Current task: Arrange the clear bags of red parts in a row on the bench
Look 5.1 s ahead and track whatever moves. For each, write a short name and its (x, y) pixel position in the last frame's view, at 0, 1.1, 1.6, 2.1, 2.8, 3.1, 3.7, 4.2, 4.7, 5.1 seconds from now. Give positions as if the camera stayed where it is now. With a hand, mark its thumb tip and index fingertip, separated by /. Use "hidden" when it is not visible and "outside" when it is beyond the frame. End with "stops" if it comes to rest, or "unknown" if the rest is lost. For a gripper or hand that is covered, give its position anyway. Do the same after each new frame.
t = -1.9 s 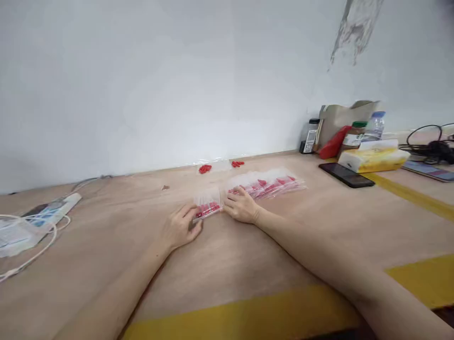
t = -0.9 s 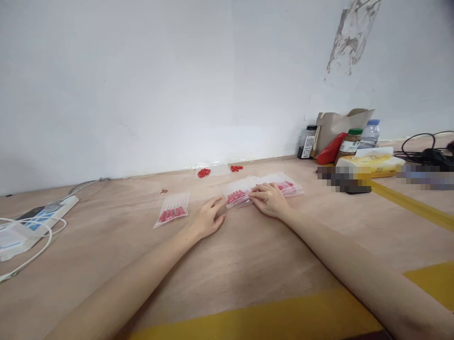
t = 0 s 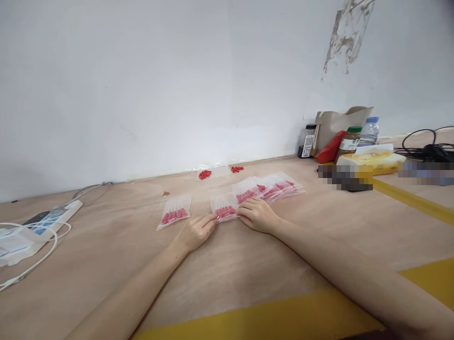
clear bag of red parts: (224, 208) (219, 207) (220, 208) (206, 207) (183, 206) stops
clear bag of red parts: (245, 192) (245, 192) (245, 192) (244, 194) (231, 204) (231, 201) (230, 200) (229, 201) stops
left hand: (215, 223)/(218, 222) (210, 223)/(212, 224) (218, 220)/(221, 209) unknown
right hand: (238, 213)/(238, 215) (236, 209)/(235, 210) (231, 215)/(237, 213) (251, 203)/(246, 196) (242, 213)/(231, 207) (250, 208)/(243, 206) (246, 204)/(244, 205) (249, 203)/(247, 206) (242, 207)/(241, 207) (234, 211)/(234, 211)

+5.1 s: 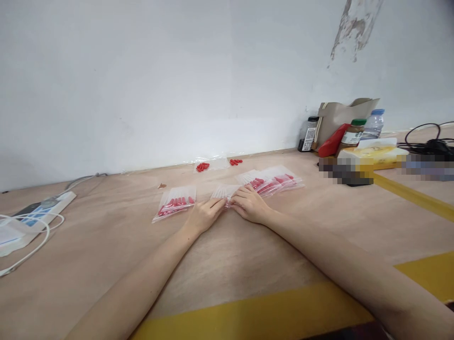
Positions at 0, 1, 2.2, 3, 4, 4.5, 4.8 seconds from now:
clear bag of red parts: (224, 195) (228, 196) (224, 195) (218, 196) (187, 196) stops
clear bag of red parts: (250, 181) (250, 181) (250, 181) (250, 181) (231, 193) (227, 194) (223, 193)
left hand: (223, 207)/(227, 202) (218, 210)/(222, 208) (217, 209)/(217, 210) (209, 201)/(220, 193) (227, 210)/(230, 200) (223, 207)/(223, 208) (222, 207)/(222, 208)
right hand: (231, 205)/(231, 205) (243, 200)/(244, 203) (237, 197)/(239, 201) (241, 207)/(243, 198) (235, 203)/(231, 204) (233, 205)/(232, 205) (225, 205)/(227, 206)

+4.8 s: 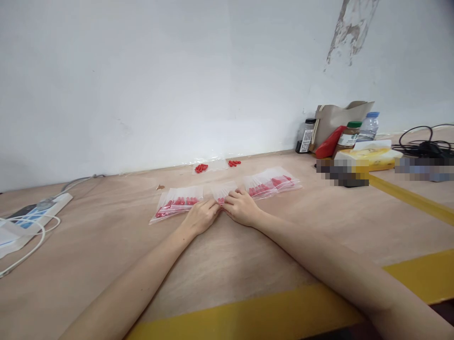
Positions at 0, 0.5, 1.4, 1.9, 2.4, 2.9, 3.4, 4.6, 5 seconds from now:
clear bag of red parts: (222, 195) (224, 195) (203, 193) (202, 192) (198, 196) stops
clear bag of red parts: (258, 186) (258, 186) (256, 187) (246, 190) (236, 192) stops
left hand: (221, 208)/(221, 209) (219, 208)/(216, 212) (197, 195)/(206, 192) (213, 210)/(218, 201) (234, 209)/(237, 207) (230, 205)/(231, 206) (228, 203)/(228, 206) (229, 205)/(226, 206) (227, 198)/(239, 193)
right hand: (224, 206)/(226, 207) (240, 197)/(242, 201) (261, 200)/(250, 190) (254, 201)/(239, 197) (252, 204)/(239, 198) (252, 200)/(250, 201) (248, 203)/(247, 201) (254, 195)/(260, 199) (251, 209)/(250, 199)

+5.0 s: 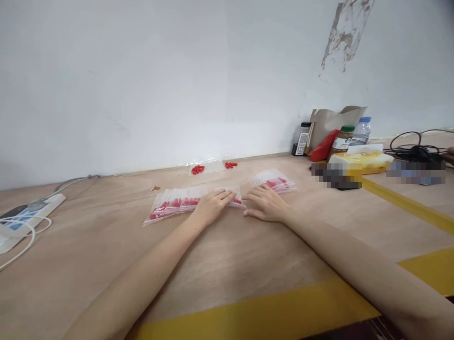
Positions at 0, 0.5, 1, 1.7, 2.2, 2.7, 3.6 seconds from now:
clear bag of red parts: (231, 196) (206, 196) (200, 198) stops
clear bag of red parts: (265, 180) (262, 185) (238, 195) stops
left hand: (223, 200)/(235, 195) (209, 208)/(215, 199) (212, 219)/(213, 203) (235, 213)/(236, 206) (228, 207)/(230, 207) (229, 205)/(227, 208) (226, 205)/(225, 209)
right hand: (246, 211)/(245, 201) (268, 195)/(258, 192) (239, 206)/(229, 205) (253, 199)/(249, 199) (254, 200)/(252, 202) (245, 202)/(245, 202) (249, 198)/(250, 200)

